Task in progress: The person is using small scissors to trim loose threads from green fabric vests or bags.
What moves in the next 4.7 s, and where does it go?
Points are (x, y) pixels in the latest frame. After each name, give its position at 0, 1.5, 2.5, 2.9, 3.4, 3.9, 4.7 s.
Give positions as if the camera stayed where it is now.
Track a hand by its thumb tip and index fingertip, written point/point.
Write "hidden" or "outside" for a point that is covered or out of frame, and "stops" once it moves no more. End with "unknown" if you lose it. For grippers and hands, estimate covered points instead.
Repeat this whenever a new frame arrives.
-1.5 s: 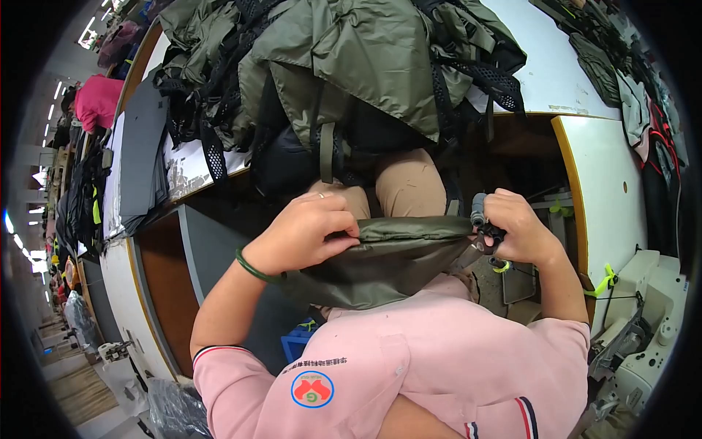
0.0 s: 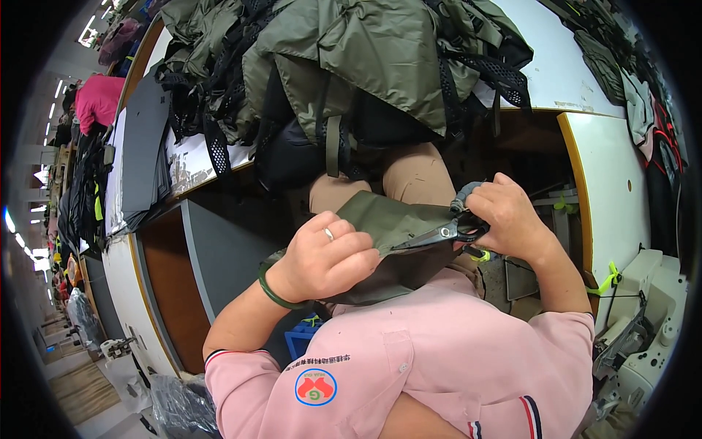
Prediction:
metal scissors with wrapped black handles: (448, 232) (451, 208) (452, 214) (449, 195) (464, 179) (463, 193) (461, 189)
left hand: (368, 256)/(372, 255) (380, 227)/(395, 222) (385, 231)/(401, 225) (402, 219)/(412, 218) (382, 229)/(399, 209) (376, 232)/(404, 210) (382, 234)/(395, 215)
right hand: (464, 236)/(479, 217) (471, 228)/(490, 192) (472, 234)/(495, 202) (429, 244)/(434, 203) (452, 200)/(462, 181) (485, 182)/(500, 168) (482, 183)/(498, 171)

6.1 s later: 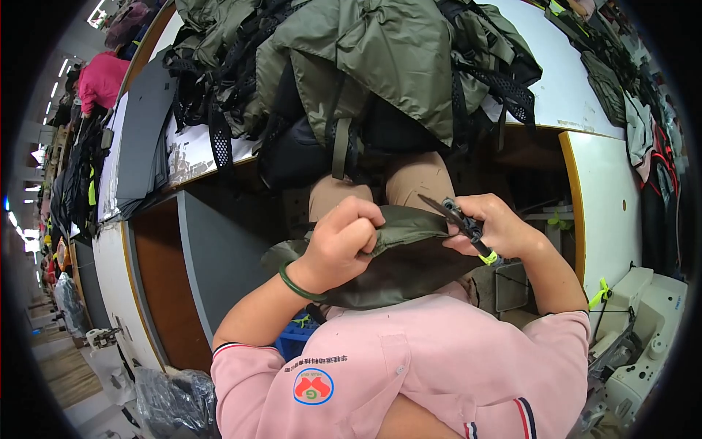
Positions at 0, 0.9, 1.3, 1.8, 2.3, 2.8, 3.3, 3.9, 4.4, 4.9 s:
metal scissors with wrapped black handles: (458, 221) (468, 166) (448, 89) (445, 160) (394, 247) (480, 174) (483, 181) (474, 183) (495, 222) (488, 227)
olive green fabric bag piece: (393, 258) (383, 264) (323, 296) hidden hidden hidden hidden hidden hidden hidden
olive green bag piece with black mesh straps: (393, 64) (393, 64) (393, 64) (405, 90) (406, 192) (400, 213) (389, 238) (389, 247) (414, 249) (413, 250)
left hand: (376, 240)/(362, 246) (343, 259)/(344, 247) (282, 377)/(284, 371) (286, 256)/(285, 253) (396, 165)/(392, 155) (374, 190)/(368, 184) (335, 214)/(338, 204) (394, 227)/(391, 206) (401, 245)/(408, 243) (402, 246)/(414, 244)
right hand: (448, 250)/(460, 230) (454, 199)/(480, 176) (434, 104)/(459, 98) (413, 165)/(435, 161) (388, 260)/(401, 244) (459, 188)/(472, 180) (457, 204)/(467, 188) (444, 217)/(450, 200) (510, 234)/(530, 206) (515, 224)/(526, 209)

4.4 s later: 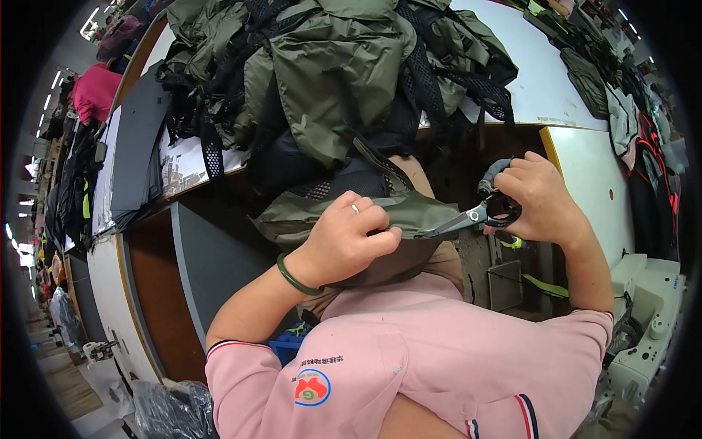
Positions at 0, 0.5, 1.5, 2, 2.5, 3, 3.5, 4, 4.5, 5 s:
metal scissors with wrapped black handles: (476, 215) (471, 221) (458, 208) (453, 191) (451, 211) (449, 215) (461, 206) (453, 227) stops
olive green bag piece with black mesh straps: (395, 239) (394, 241) (380, 241) (376, 252) (377, 252) (375, 252) (376, 251) (384, 231) stops
left hand: (386, 241)/(392, 238) (387, 243)/(398, 239) (382, 231)/(378, 218) (387, 245)/(391, 236) (393, 240)/(394, 232) (396, 242)/(398, 235) (397, 242)/(389, 233) (378, 244)/(370, 246) (381, 252)/(375, 253) (380, 253)/(377, 254)
right hand: (493, 227)/(510, 197) (498, 217)/(507, 201) (450, 230)/(460, 212) (447, 230)/(458, 218) (471, 227)/(484, 196) (471, 228)/(485, 202) (467, 227)/(485, 201) (456, 251)/(470, 223) (471, 245)/(488, 216) (474, 242)/(488, 215)

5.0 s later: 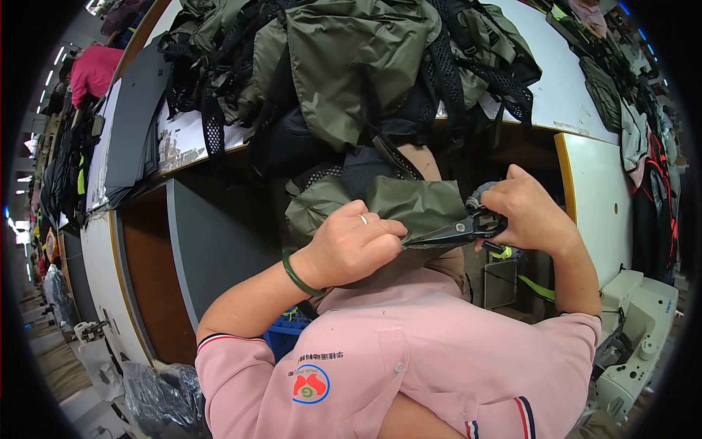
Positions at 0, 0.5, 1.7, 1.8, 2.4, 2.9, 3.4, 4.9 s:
metal scissors with wrapped black handles: (462, 228) (465, 226) (446, 231) (447, 232) (456, 220) (453, 228) (462, 212) (463, 218)
olive green bag piece with black mesh straps: (404, 230) (393, 238) (393, 225) (393, 225) (394, 249) stops
left hand: (388, 247)/(386, 249) (377, 235)/(368, 225) (360, 249)/(365, 249) (362, 247)/(366, 245) (375, 241)/(388, 235) (380, 245)/(395, 236) (382, 241)/(396, 235) (389, 236)/(402, 228)
right hand: (485, 242)/(502, 217) (463, 241)/(479, 227) (469, 228)/(485, 211) (469, 228)/(484, 211) (469, 244)/(491, 209) (469, 258)/(491, 221) (476, 226)/(497, 201) (484, 238)/(505, 208)

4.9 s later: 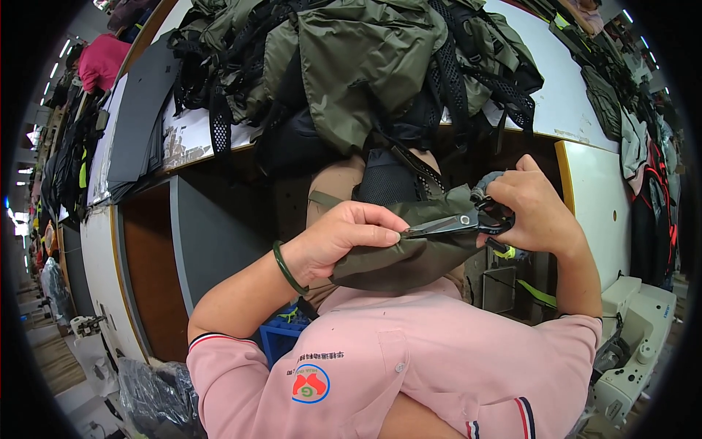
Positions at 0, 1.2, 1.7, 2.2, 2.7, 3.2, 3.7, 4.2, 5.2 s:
metal scissors with wrapped black handles: (466, 221) (442, 196) (476, 184) (457, 218) (462, 215) (450, 231) (468, 241) (462, 242) (469, 169)
olive green bag piece with black mesh straps: (404, 249) (399, 254) (406, 245) (408, 240) (407, 241) (412, 246) (416, 237) (414, 236) (262, 285)
left hand: (394, 236)/(407, 229) (403, 217)/(402, 221) (384, 242)/(374, 224) (367, 247)/(365, 252) (368, 251)/(362, 257) (396, 252)/(403, 245) (384, 254)/(396, 253) (383, 256)/(395, 255) (272, 346)/(282, 341)
right hand: (485, 241)/(507, 212) (425, 237)/(432, 218) (454, 204)/(464, 191) (479, 215)/(494, 198) (446, 243)/(452, 214) (431, 257)/(444, 234) (483, 245)/(501, 222) (483, 239)/(499, 224) (455, 200)/(474, 179)

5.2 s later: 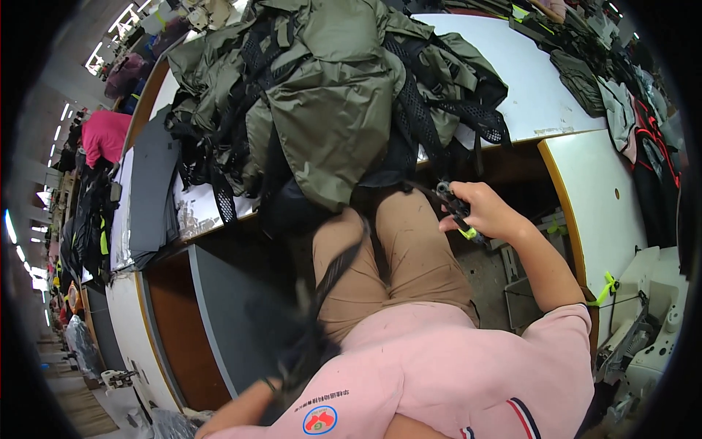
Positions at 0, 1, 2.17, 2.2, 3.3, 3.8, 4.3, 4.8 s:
metal scissors with wrapped black handles: (451, 202) (419, 147) hidden hidden (453, 207) (460, 223) (478, 224) (476, 226)
olive green bag piece with black padding: (331, 130) (337, 157) (283, 197) (292, 204) (384, 278) (387, 274) (393, 275) (393, 276)
left hand: (301, 389)/(311, 383) (314, 208)/(308, 189) (91, 100)/(91, 52) (89, 114)/(86, 74) (387, 256)/(391, 249) (410, 271)/(416, 248) (414, 270)/(424, 244) (415, 268)/(430, 239)
right hand: (442, 234)/(458, 209) (406, 168)/(410, 157) unknown

